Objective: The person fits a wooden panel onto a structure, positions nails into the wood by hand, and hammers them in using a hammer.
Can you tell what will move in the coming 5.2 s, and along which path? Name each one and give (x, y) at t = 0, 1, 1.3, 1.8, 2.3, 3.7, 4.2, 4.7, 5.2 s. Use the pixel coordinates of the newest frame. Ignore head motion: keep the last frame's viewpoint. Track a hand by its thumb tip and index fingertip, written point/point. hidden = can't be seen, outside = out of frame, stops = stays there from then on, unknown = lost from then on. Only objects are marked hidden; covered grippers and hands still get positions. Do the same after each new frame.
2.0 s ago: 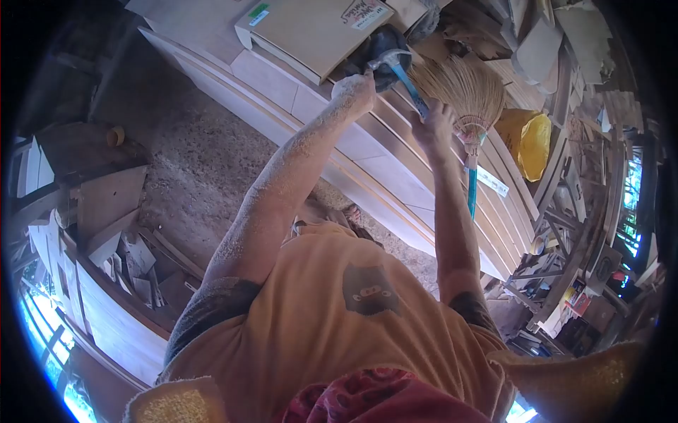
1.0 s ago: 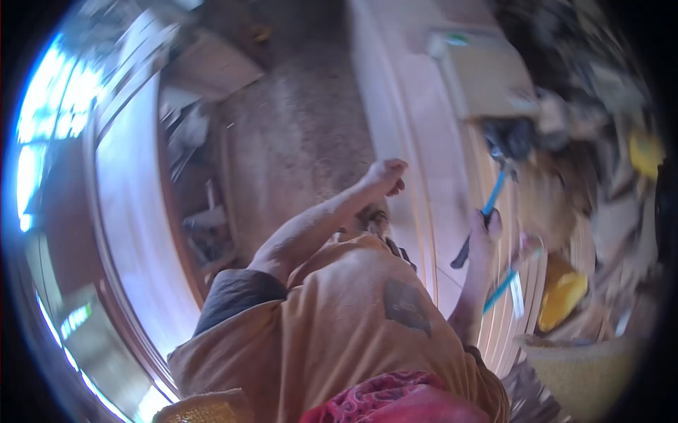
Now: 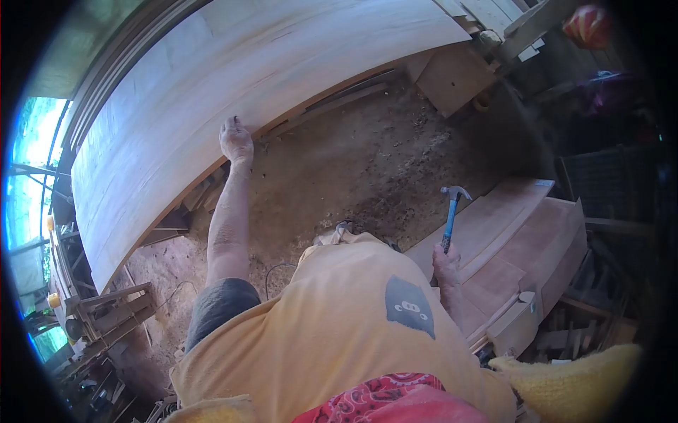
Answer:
claw hammer with blue handle: (448, 231) (434, 41) (419, 30) stops
large metal nail: (235, 119) (224, 122) (228, 102) (236, 72) (274, 38) (317, 27) (348, 38) (357, 44) (346, 60)
left hand: (239, 118)/(239, 117) (226, 124)/(223, 121) (226, 122)/(222, 118) (232, 78)/(233, 67) (269, 42)/(269, 34) (310, 31)/(310, 23) (338, 42)/(342, 33) (345, 47)/(353, 38) (339, 64)/(343, 53)
right hand: (436, 245)/(437, 250) (428, 50)/(433, 60) (414, 38)/(418, 44) stops

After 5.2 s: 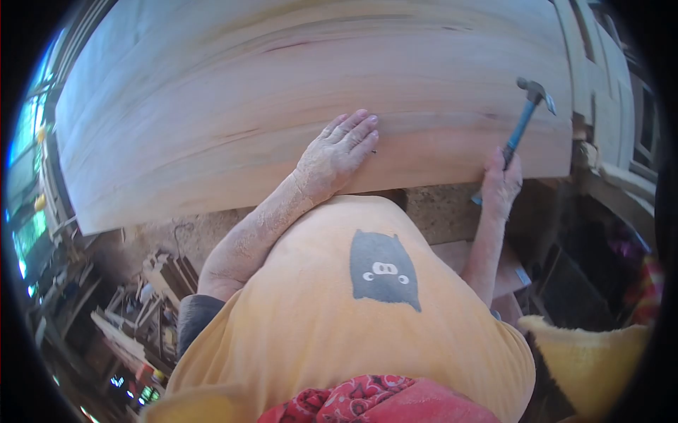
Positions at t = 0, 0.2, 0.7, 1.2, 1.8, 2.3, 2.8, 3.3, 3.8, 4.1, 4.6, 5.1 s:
claw hammer with blue handle: (514, 141) (515, 140) (500, 147) (475, 137) (480, 138) (473, 138) (491, 134) stops
large metal nail: (373, 151) (309, 139) (240, 116) (247, 90) (275, 15) outside outside outside (271, 13) (200, 27) outside (319, 66)
left hand: (359, 152)/(375, 134) (297, 142)/(305, 123) (230, 121)/(235, 102) (234, 99)/(241, 78) (259, 22)/(268, 4) outside outside outside (255, 26)/(264, 4) (191, 37)/(193, 23) outside (303, 74)/(312, 50)
right hand: (497, 150)/(496, 156) (500, 146)/(494, 156) (489, 147)/(481, 158) (459, 141)/(453, 155) (464, 142)/(456, 156) (454, 142)/(448, 156) (474, 142)/(467, 155) (472, 143)/(467, 157) (474, 140)/(469, 154) stops

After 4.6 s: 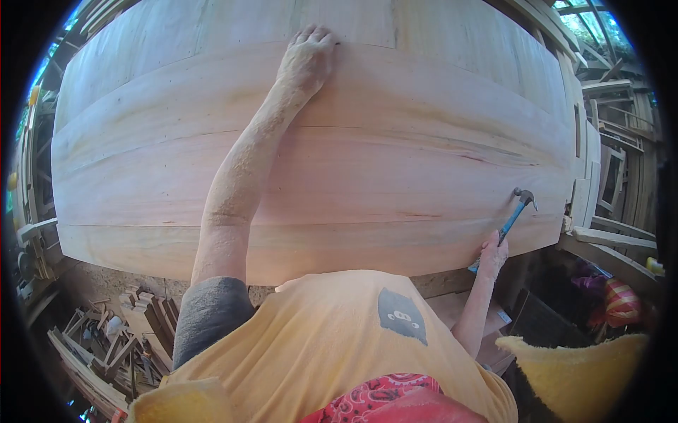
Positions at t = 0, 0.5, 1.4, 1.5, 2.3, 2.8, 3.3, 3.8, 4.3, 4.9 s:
large metal nail: (337, 43) (418, 169) (342, 254) (332, 244) (359, 257) (397, 241) (389, 244) (399, 256) (395, 245) (397, 243)
left hand: (331, 46)/(331, 37) (402, 171)/(413, 152) (326, 255)/(342, 241) (316, 244)/(331, 230) (344, 256)/(357, 243) (381, 243)/(396, 229) (372, 247)/(386, 237) (382, 257)/(393, 252) (376, 249)/(393, 238) (379, 249)/(392, 239)

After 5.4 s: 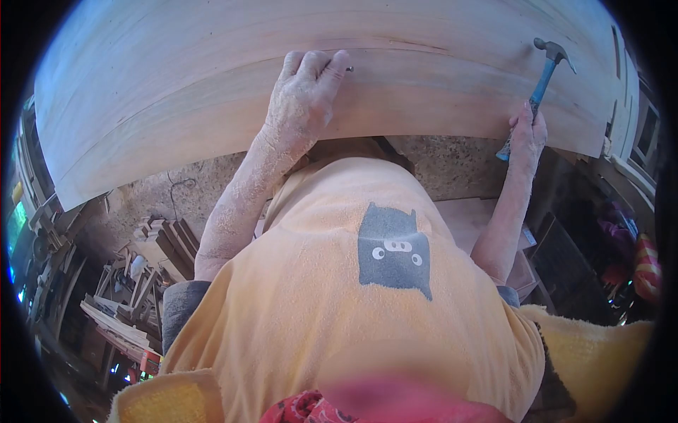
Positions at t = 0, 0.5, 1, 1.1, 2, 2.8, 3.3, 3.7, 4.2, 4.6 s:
claw hammer with blue handle: (539, 91) (482, 94) (436, 103) (434, 105) (434, 107) (432, 110) (407, 111) (416, 116) (464, 89) (402, 65)
large metal nail: (349, 69) (360, 50) (360, 50) (361, 50) (359, 51) (355, 52) (352, 53) (354, 53) (315, 98) (256, 147)
left hand: (321, 83)/(346, 59) (330, 61)/(352, 46) (330, 66)/(348, 50) (331, 67)/(350, 51) (331, 64)/(354, 49) (333, 60)/(344, 49) (331, 66)/(346, 53) (333, 66)/(345, 54) (298, 110)/(302, 103) (254, 157)/(254, 150)
right hand: (526, 101)/(516, 115) (468, 115)/(462, 127) (428, 135)/(429, 138) (426, 138)/(428, 139) (427, 139)/(435, 142) (430, 135)/(421, 138) (405, 134)/(415, 140) (418, 135)/(426, 142) (454, 111)/(442, 122) (386, 88)/(390, 100)

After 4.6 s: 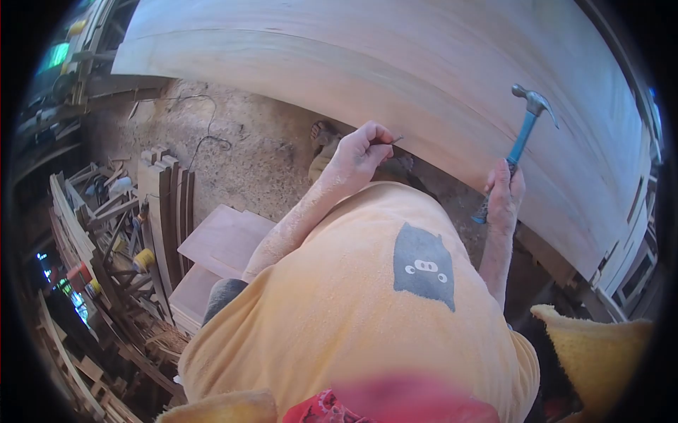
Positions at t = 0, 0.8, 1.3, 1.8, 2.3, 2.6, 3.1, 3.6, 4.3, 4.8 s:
claw hammer with blue handle: (517, 150) (399, 79) (370, 63) (351, 82) (350, 84) (351, 54) (354, 76) (353, 86) (383, 76) (382, 75)
large metal nail: (393, 141) (298, 52) (313, 45) (315, 45) (312, 45) (313, 45) (313, 44) (313, 45) (300, 65) (215, 64)
left hand: (386, 147)/(389, 142) (284, 59)/(290, 52) (302, 45)/(303, 44) (302, 46)/(305, 45) (301, 48)/(305, 45) (299, 46)/(303, 45) (302, 45)/(304, 44) (302, 48)/(305, 46) (290, 70)/(288, 67) (209, 70)/(208, 67)
right hand: (502, 158)/(496, 168) (382, 91)/(389, 112) (355, 73)/(365, 98) (341, 97)/(359, 111) (345, 100)/(362, 110) (327, 76)/(344, 92) (341, 89)/(354, 110) (350, 100)/(367, 112) (368, 91)/(383, 108) (364, 90)/(380, 105)

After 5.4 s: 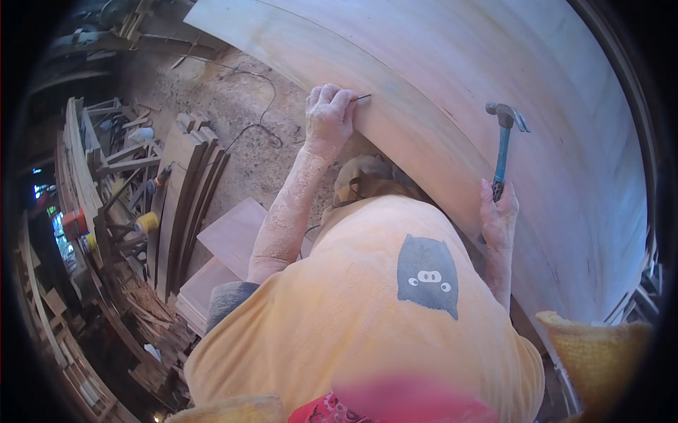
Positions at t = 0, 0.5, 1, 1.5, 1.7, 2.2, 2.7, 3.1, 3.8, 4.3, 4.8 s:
claw hammer with blue handle: (500, 168) (507, 153) (515, 157) (515, 159) (505, 145) (346, 78) (315, 66) (313, 71) (306, 60) (322, 58) (284, 30)
large metal nail: (361, 97) (329, 53) (315, 53) (312, 52) (305, 44) (299, 28) (304, 26) (304, 26) (303, 26) (273, 26) (256, 6)
left hand: (353, 100)/(354, 98) (320, 53)/(320, 49) (303, 54)/(304, 52) (298, 52)/(300, 48) (293, 46)/(297, 40) (286, 31)/(293, 27) (294, 29)/(296, 27) (292, 31)/(297, 27) (294, 29)/(295, 27) (264, 31)/(267, 24) (251, 7)/(250, 6)
right hand: (484, 181)/(490, 189) (487, 158)/(491, 173) (494, 158)/(494, 175) (493, 159)/(493, 175) (484, 144)/(482, 161) (322, 83)/(327, 102) (291, 71)/(304, 93) (294, 77)/(309, 95) (287, 66)/(295, 85) (306, 64)/(307, 87) (269, 36)/(280, 58)

